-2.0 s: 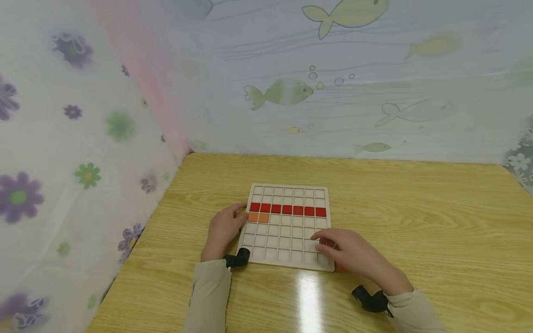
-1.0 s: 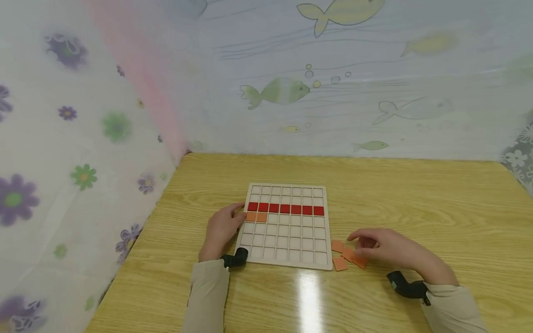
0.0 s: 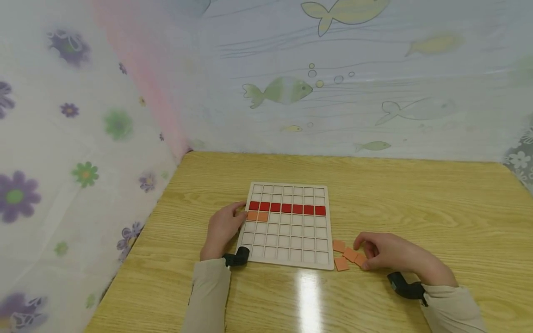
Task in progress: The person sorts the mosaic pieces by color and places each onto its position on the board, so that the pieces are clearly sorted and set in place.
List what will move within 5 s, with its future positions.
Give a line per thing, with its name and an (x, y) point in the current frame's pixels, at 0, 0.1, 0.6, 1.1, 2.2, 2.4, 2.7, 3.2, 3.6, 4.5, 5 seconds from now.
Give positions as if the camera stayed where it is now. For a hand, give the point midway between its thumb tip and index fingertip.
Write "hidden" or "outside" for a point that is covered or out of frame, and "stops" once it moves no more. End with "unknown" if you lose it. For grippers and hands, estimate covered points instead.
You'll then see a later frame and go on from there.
orange square mosaic tile: (361, 260) (361, 260) (361, 261) (363, 252) (358, 245) (358, 245) (358, 243) (357, 239) (354, 237) (340, 232) (333, 231)
right hand: (355, 257) (355, 257) (355, 260) (356, 252) (354, 245) (354, 245) (352, 243) (352, 238) (349, 237) (336, 234) (328, 233)

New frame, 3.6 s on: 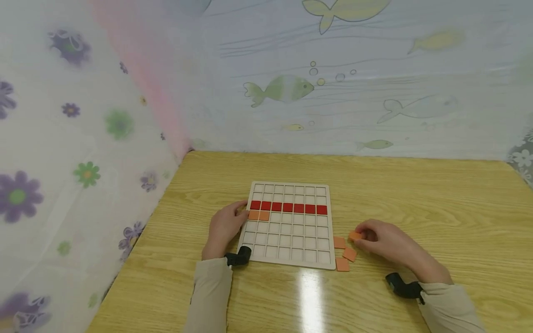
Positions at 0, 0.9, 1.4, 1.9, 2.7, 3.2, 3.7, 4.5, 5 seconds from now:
orange square mosaic tile: (356, 237) (342, 231) (335, 231) (323, 229) (309, 224) (303, 224) (295, 222) (286, 220) (282, 218)
right hand: (351, 236) (337, 234) (330, 232) (318, 232) (305, 227) (298, 226) (291, 224) (283, 221) (280, 218)

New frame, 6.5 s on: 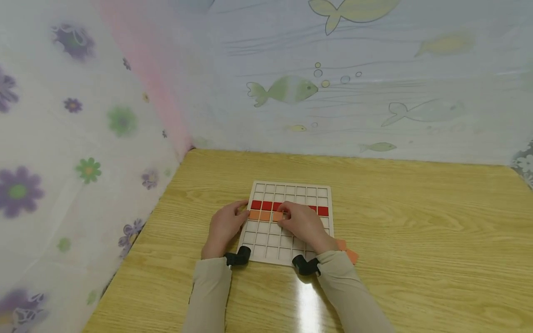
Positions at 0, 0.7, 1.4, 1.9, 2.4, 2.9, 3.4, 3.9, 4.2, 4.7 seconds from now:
right hand: (275, 217) (275, 219) (277, 217) (276, 217) (276, 221) (276, 229) (279, 233) (293, 233) (303, 235) (324, 238)

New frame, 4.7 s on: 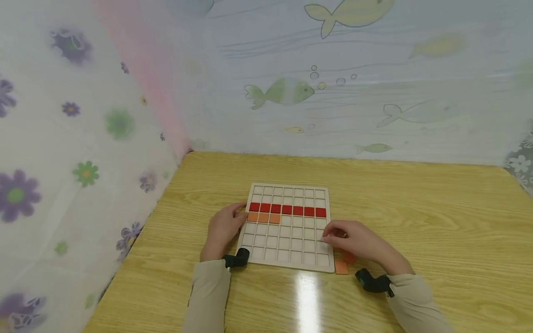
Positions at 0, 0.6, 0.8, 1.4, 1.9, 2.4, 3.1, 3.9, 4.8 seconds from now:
orange square mosaic tile: (349, 258) (349, 258) (349, 258) (350, 258) (350, 256) (349, 250) (348, 245) stops
right hand: (321, 239) (337, 247) (342, 250) (346, 256) (347, 254) (346, 249) (345, 244) (345, 243) (341, 239)

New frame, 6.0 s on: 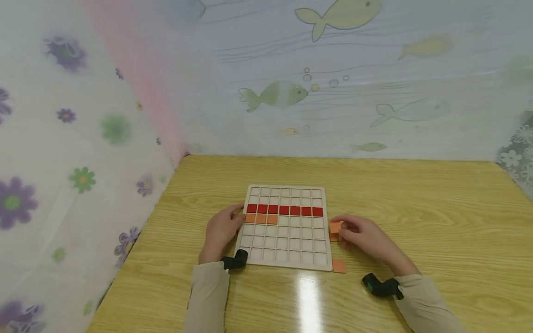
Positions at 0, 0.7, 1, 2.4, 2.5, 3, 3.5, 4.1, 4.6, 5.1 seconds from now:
orange square mosaic tile: (336, 228) (320, 222) (317, 221) (297, 221) (295, 221) (290, 220) stops
right hand: (332, 226) (318, 220) (313, 219) (292, 221) stops

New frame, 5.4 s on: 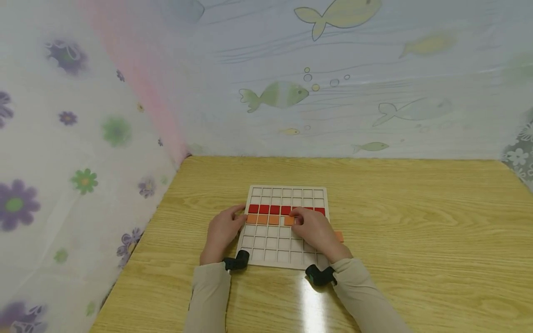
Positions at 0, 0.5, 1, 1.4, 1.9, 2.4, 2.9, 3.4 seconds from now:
right hand: (291, 221) (285, 221) (285, 222) (285, 222) (285, 220) (291, 223) (298, 219) (315, 222)

